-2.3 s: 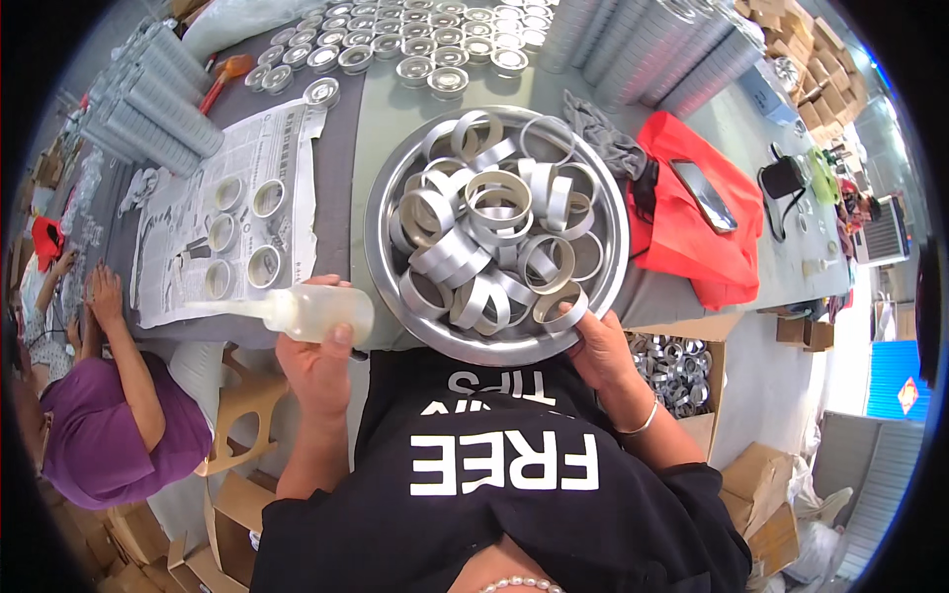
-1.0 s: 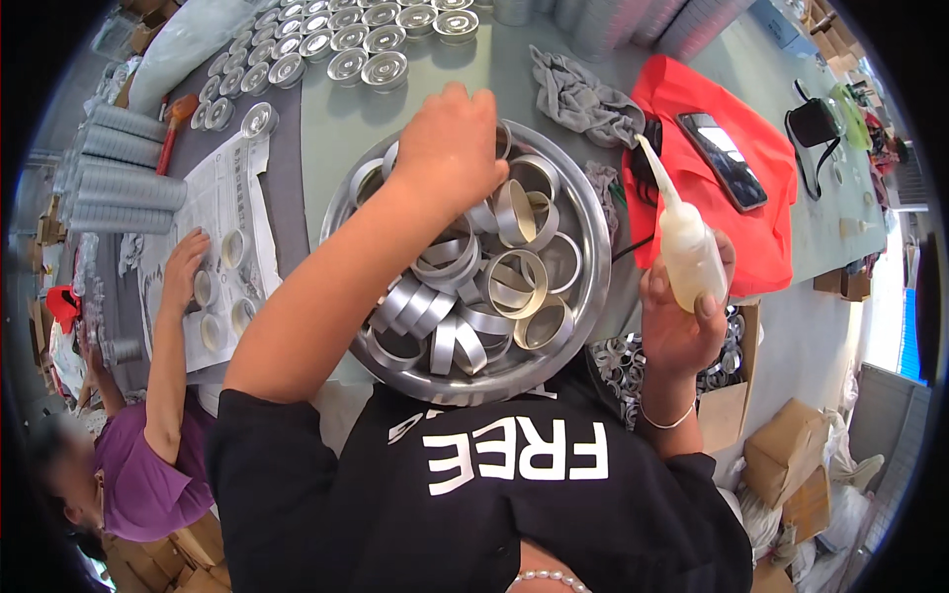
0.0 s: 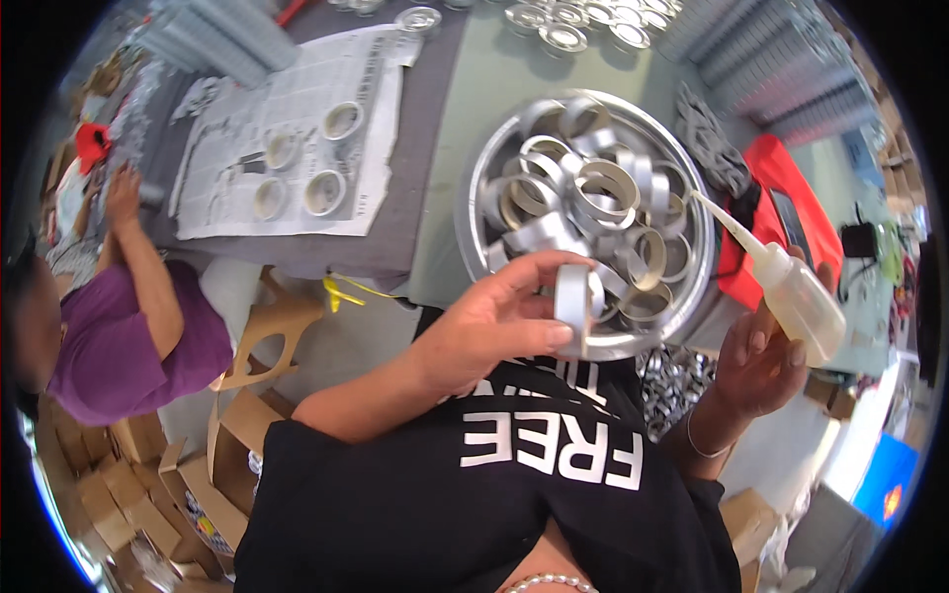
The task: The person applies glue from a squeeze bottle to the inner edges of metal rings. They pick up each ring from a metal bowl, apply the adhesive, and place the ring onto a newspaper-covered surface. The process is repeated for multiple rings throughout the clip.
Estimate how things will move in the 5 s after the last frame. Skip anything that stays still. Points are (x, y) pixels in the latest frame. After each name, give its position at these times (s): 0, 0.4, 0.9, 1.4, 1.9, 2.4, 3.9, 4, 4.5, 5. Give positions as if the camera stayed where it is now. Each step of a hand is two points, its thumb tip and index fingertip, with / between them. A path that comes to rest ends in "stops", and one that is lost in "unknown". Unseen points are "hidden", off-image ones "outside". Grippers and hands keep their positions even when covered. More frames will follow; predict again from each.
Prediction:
translucent glue squeeze bottle: (798, 301) (768, 303) (799, 399) (797, 332) (739, 410) (699, 389) (753, 297) (744, 292) (753, 297) (716, 257)
silver metal ring: (574, 310) (542, 271) (517, 268) (520, 301) (550, 309) (574, 312) (347, 111) (336, 103) (297, 76) (297, 76)
silver metal ring: hidden hidden hidden hidden hidden hidden (532, 200) (532, 200) (552, 165) (644, 289)
left hand: (567, 337)/(589, 260) (526, 294)/(548, 218) (486, 272)/(533, 216) (487, 304)/(534, 243) (534, 277)/(571, 280) (573, 257)/(589, 286) (408, 149)/(352, 95) (433, 121)/(369, 67) (566, 189)/(545, 136) (642, 322)/(646, 232)
right hand: (808, 357)/(813, 267) (800, 346)/(796, 264) (788, 418)/(839, 309) (813, 377)/(799, 293) (691, 455)/(782, 358) (643, 416)/(728, 346) (787, 303)/(744, 270) (777, 301)/(733, 266) (787, 308)/(741, 268) (761, 264)/(702, 221)

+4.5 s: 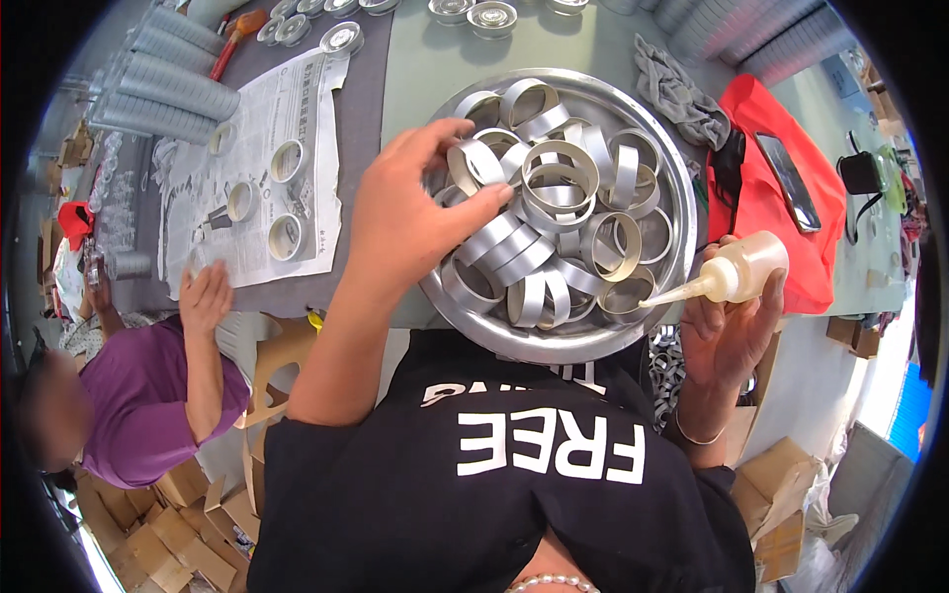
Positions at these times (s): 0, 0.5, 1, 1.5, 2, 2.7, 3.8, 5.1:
translucent glue squeeze bottle: (744, 267) (688, 236) (699, 231) (769, 323) (693, 396) (734, 367) (737, 253) (749, 351)
silver metal ring: (477, 170) (594, 296) (618, 311) (560, 278) (556, 301) (589, 335) (247, 130) (247, 130)
silver metal ring: (559, 176) (559, 176) (559, 176) (559, 176) (559, 176) (559, 176) (564, 181) (615, 327)
left hand: (502, 192)/(471, 136) (601, 332)/(599, 222) (624, 368)/(626, 256) (558, 260)/(578, 243) (525, 243)/(582, 294) (581, 359)/(615, 285) (569, 220)/(575, 145) (594, 346)/(636, 293)
right hand: (785, 276)/(727, 235) (746, 234)/(664, 197) (763, 241)/(681, 196) (784, 374)/(791, 266) (632, 440)/(731, 356) (704, 404)/(742, 316) (775, 255)/(722, 226) (739, 399)/(769, 289)

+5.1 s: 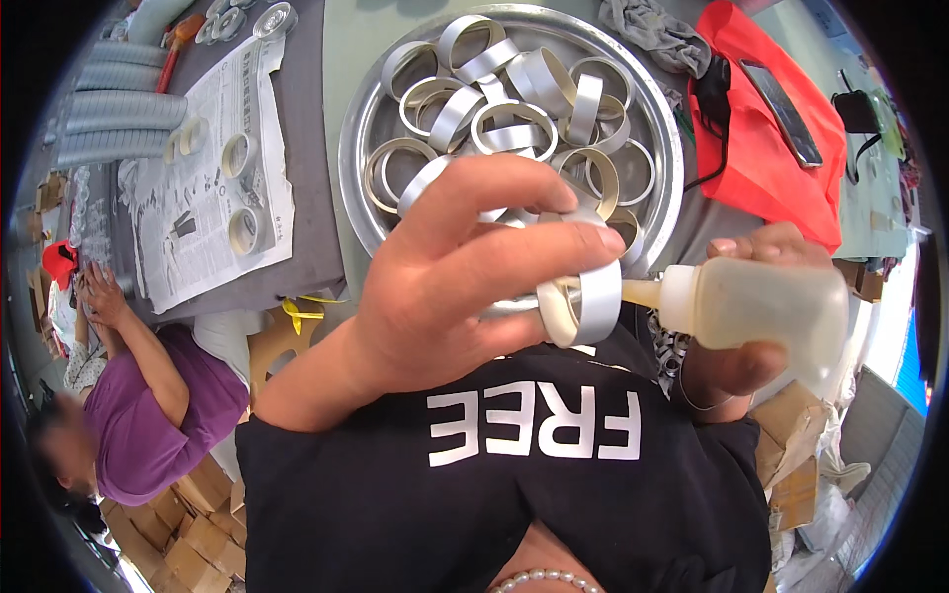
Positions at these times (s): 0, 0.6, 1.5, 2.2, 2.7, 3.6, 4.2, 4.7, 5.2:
translucent glue squeeze bottle: (756, 308) (731, 184) (713, 185) (753, 360) (677, 397) (757, 324) (736, 187) stops
silver metal ring: (580, 289) (375, 113) (185, 135) stops
silver metal ring: hidden hidden (479, 171) (499, 241) (519, 273) (587, 297) (391, 146) (193, 85) (193, 85)
silver metal ring: hidden hidden hidden (410, 177) (410, 177) (410, 177) (410, 177) (414, 180) (309, 140)
left hand: (567, 309)/(603, 244) (410, 156)/(326, 72) (451, 161)/(441, 117) (522, 277)/(519, 170) (483, 215)/(551, 230) (570, 319)/(595, 278) (399, 185)/(322, 110) (430, 220)/(422, 132) (337, 161)/(298, 117)
right hand: (747, 370)/(776, 231) (766, 186)/(703, 155) (761, 190)/(690, 156) (705, 443)/(809, 305) (617, 399)/(714, 366) (753, 437)/(774, 255) (775, 191)/(709, 160) (783, 190)/(712, 157) (773, 198)/(716, 155)

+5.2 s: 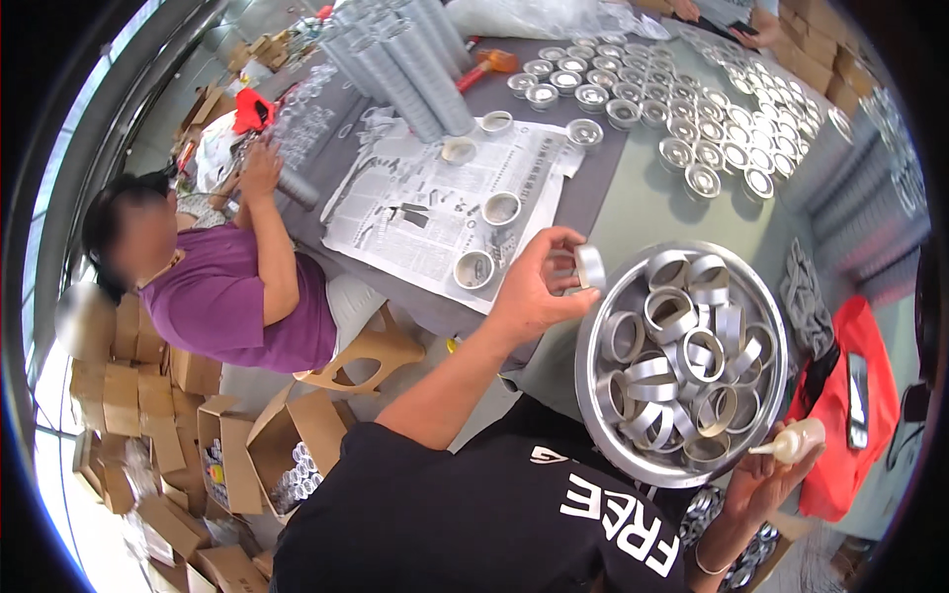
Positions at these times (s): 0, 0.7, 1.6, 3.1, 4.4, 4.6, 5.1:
translucent glue squeeze bottle: (798, 440) (810, 485) (719, 532) (794, 436) (838, 419) (859, 444) (737, 525)
silver metal ring: (587, 268) (575, 327) (669, 439) (497, 207) hidden hidden hidden
silver metal ring: hidden hidden hidden hidden (643, 491) (438, 150) (651, 427)
left hand: (594, 296)/(582, 241) (579, 372)/(573, 294) (643, 497)/(679, 408) (620, 346)/(622, 310) (615, 486)/(677, 465) (477, 200)/(547, 186) (647, 379)/(668, 422)
right hand: (816, 456)/(795, 415) (824, 519)/(823, 449) (654, 567)/(753, 502) (822, 445)/(786, 416) (869, 440)/(836, 386) (876, 476)/(864, 414) (675, 574)/(785, 497)

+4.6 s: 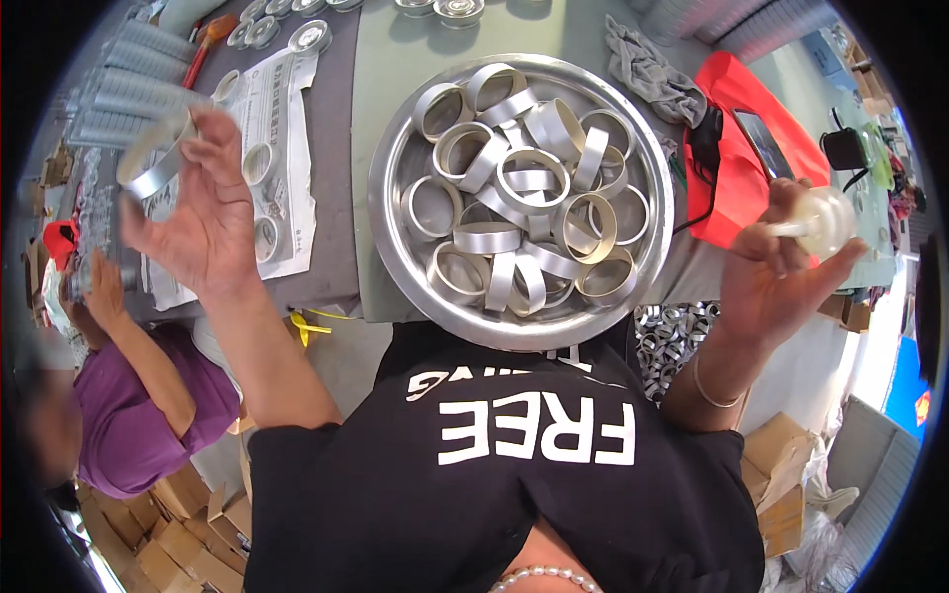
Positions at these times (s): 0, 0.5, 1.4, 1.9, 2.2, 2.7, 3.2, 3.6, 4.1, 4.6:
translucent glue squeeze bottle: (817, 222) (690, 392) (679, 401) (732, 320) (724, 218) (726, 220) (752, 212) (777, 158) (779, 195) (778, 323)
silver metal ring: (157, 154) (522, 290) (534, 311) (564, 324) (534, 302) (212, 132) stops
silver metal ring: (460, 273) (460, 273) hidden hidden hidden (451, 270) (428, 292) (413, 275) (437, 250) (521, 269)
left hand: (165, 190)/(225, 117) (462, 247)/(541, 275) (526, 378)/(534, 248) (520, 346)/(565, 323) (494, 327)/(514, 254) (459, 302)/(438, 222) (438, 322)/(428, 249) (427, 314)/(417, 238) (444, 297)/(440, 193) (455, 224)/(534, 254)
right hand: (859, 260)/(808, 184) (636, 471)/(748, 341) (627, 480)/(716, 339) (756, 388)/(738, 253) (776, 218)/(700, 198) (775, 225)/(703, 196) (800, 223)/(749, 182) (798, 163)/(775, 147) (798, 205)/(774, 184) (786, 381)/(801, 257)

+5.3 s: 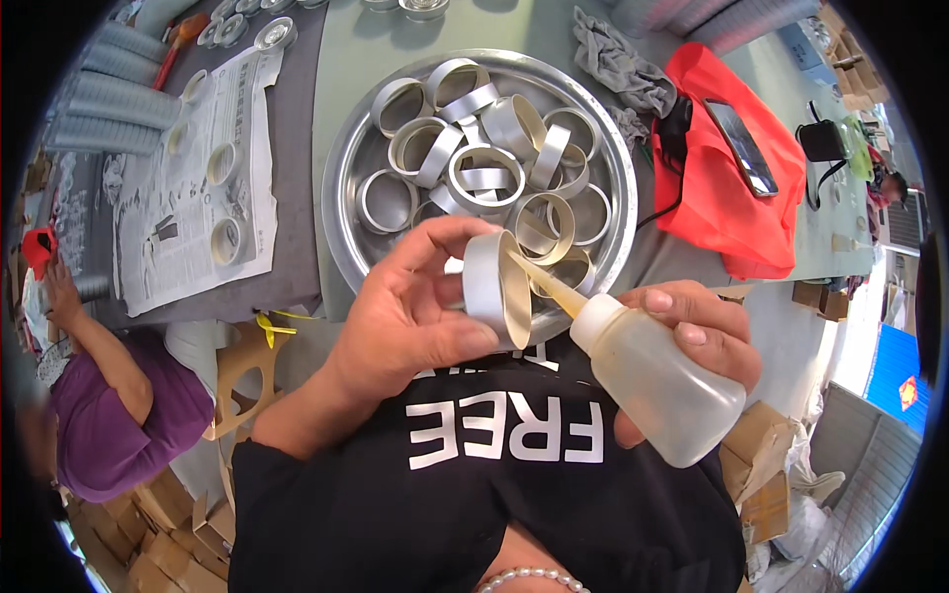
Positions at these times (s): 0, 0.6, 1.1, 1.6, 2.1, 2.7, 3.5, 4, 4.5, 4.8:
translucent glue squeeze bottle: (660, 380) (702, 297) (702, 211) (692, 211) (694, 208) (704, 216) (720, 221) (679, 406) (691, 380) (725, 319)
silver metal ring: (498, 289) (528, 313) hidden hidden hidden hidden hidden hidden hidden hidden
silver metal ring: (485, 179) (485, 179) (485, 179) (485, 179) (485, 179) (483, 173) (518, 169) (525, 275) (535, 284) (558, 303)
left hand: (490, 340)/(492, 229) (503, 331)/(524, 309) (245, 176)/(194, 149) (382, 277)/(383, 247) (451, 183)/(459, 147) (479, 175)/(509, 107) (496, 194)/(508, 103) (466, 214)/(541, 254) (535, 350)/(530, 207) (532, 335)/(561, 278)
right hand: (598, 452)/(697, 328) (731, 348)/(708, 229) (746, 218)/(684, 189) (732, 217)/(664, 196) (728, 216)/(667, 195) (738, 225)/(685, 203) (756, 236)/(718, 204) (603, 457)/(732, 368) (616, 447)/(731, 323) (734, 377)/(739, 253)

